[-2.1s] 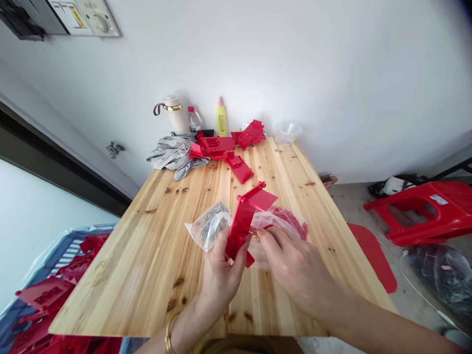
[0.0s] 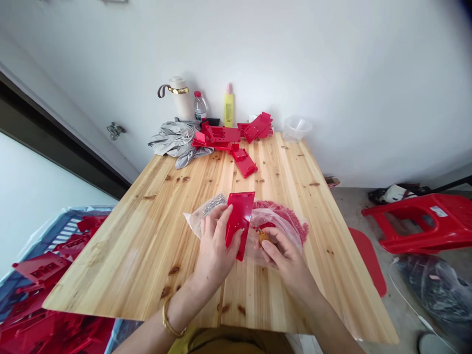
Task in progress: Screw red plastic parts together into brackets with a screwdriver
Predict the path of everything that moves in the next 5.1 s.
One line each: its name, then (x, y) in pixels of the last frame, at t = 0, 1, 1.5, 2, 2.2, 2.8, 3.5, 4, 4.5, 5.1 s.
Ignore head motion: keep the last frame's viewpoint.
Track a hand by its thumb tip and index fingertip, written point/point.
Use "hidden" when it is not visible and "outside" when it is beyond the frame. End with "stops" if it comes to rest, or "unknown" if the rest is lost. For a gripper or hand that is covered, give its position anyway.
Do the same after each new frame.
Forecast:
wooden-handled screwdriver: (264, 238) (257, 247) (256, 249) (267, 257) (266, 258) (261, 258) (260, 258) (264, 254) (262, 241) (254, 245)
left hand: (239, 229)/(235, 208) (246, 234)/(249, 234) (249, 240)/(250, 240) (238, 249)/(247, 246) (240, 250)/(250, 248) (243, 246)/(247, 246) (242, 245)/(246, 242) (229, 244)/(217, 223) (244, 242)/(243, 229) (243, 251)/(246, 237)
right hand: (264, 240)/(258, 234) (258, 251)/(251, 245) (259, 253)/(251, 248) (264, 260)/(257, 253) (265, 261)/(257, 253) (257, 262)/(249, 252) (256, 261)/(250, 250) (261, 256)/(256, 249) (261, 244)/(255, 237) (261, 251)/(250, 240)

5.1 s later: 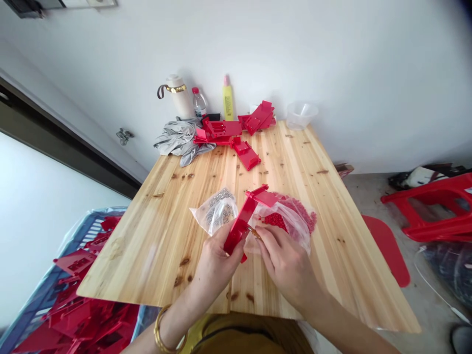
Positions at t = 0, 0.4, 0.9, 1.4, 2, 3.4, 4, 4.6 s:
wooden-handled screwdriver: (257, 235) (235, 226) (258, 264) (300, 255) (279, 247) (276, 240) (263, 238) (258, 238)
red plastic bracket: (243, 220) (230, 209) (183, 186) (180, 188) stops
left hand: (246, 241)/(248, 228) (227, 229)/(230, 214) (182, 187)/(178, 179) (264, 224)/(264, 225) (261, 227)/(261, 230) (234, 224)/(239, 223) (227, 217)/(229, 224) (226, 217)/(229, 221)
right hand: (264, 241)/(253, 231) (236, 230)/(234, 236) (256, 271)/(250, 266) (297, 256)/(289, 250) (276, 250)/(270, 238) (270, 243)/(266, 235) (258, 239)/(254, 231) (253, 239)/(250, 237)

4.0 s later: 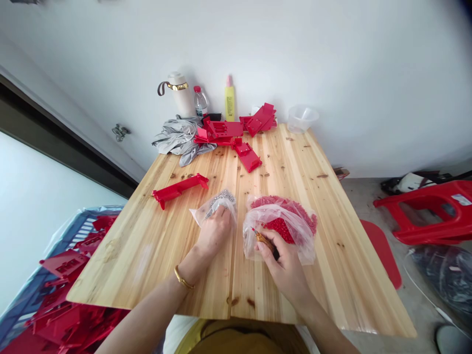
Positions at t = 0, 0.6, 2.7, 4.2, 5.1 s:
wooden-handled screwdriver: (265, 242) (260, 242) (301, 233) (273, 213) (229, 245)
red plastic bracket: (249, 157) (249, 157) hidden (257, 200) (191, 157)
right hand: (261, 243)/(257, 235) (256, 243)/(252, 240) (302, 233)/(291, 227) (278, 217)/(267, 207) (228, 236)/(227, 245)

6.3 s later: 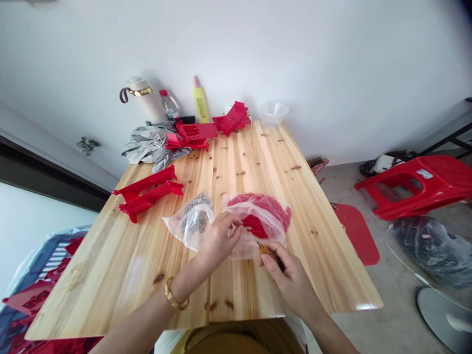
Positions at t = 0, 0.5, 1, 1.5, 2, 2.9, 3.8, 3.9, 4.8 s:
wooden-handled screwdriver: (268, 254) (240, 251) (236, 249) (228, 252) (242, 245) (238, 252) (236, 267) (239, 266) (239, 255)
tiny red plastic piece: hidden (221, 236) hidden hidden hidden (232, 235) (222, 230) (218, 235) (225, 248)
left hand: (239, 226)/(242, 227) (220, 236)/(226, 237) (221, 241)/(224, 237) (221, 239)/(227, 237) (206, 220)/(208, 223) (228, 238)/(235, 235) (218, 235)/(222, 235) (217, 237)/(220, 236) (216, 249)/(219, 242)
right hand: (264, 255)/(257, 252) (238, 254)/(231, 247) (230, 251)/(225, 247) (227, 247)/(223, 252) (242, 239)/(237, 245) (239, 245)/(235, 254) (235, 257)/(230, 269) (236, 259)/(233, 270) (234, 257)/(231, 261)

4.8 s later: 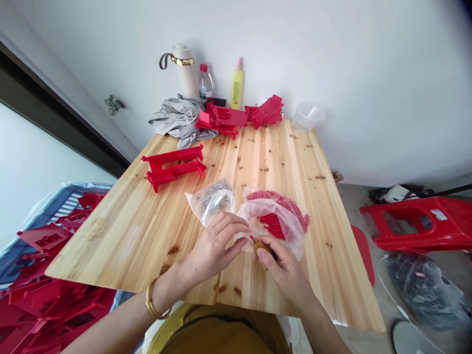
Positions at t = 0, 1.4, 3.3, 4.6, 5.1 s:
wooden-handled screwdriver: (262, 248) (244, 232) hidden (255, 221) (252, 219)
red plastic bracket: hidden hidden (258, 173) (220, 208) (225, 222)
pile of red plastic parts: (221, 119) (221, 119) (240, 137) (239, 157) (239, 157)
tiny red plastic piece: (252, 238) (232, 222) hidden hidden hidden
left hand: (242, 237)/(249, 231) (231, 214)/(230, 218) (249, 178)/(254, 161) (222, 195)/(231, 216) (223, 212)/(240, 208)
right hand: (258, 249)/(252, 252) (239, 233)/(235, 234) unknown

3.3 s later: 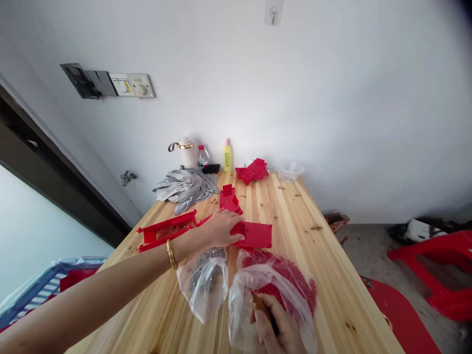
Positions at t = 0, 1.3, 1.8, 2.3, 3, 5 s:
wooden-handled screwdriver: hidden (243, 305) (240, 303) (229, 305) (216, 301) outside
red plastic bracket: (251, 234) (205, 290) (209, 310) (204, 309) (188, 311) (162, 247)
pile of red plastic parts: (230, 202) (230, 218) stops
left hand: (242, 241)/(246, 221) (208, 273)/(218, 300) (207, 298)/(229, 286) (211, 301)/(229, 308) (185, 296)/(204, 279) (268, 303)/(271, 309)

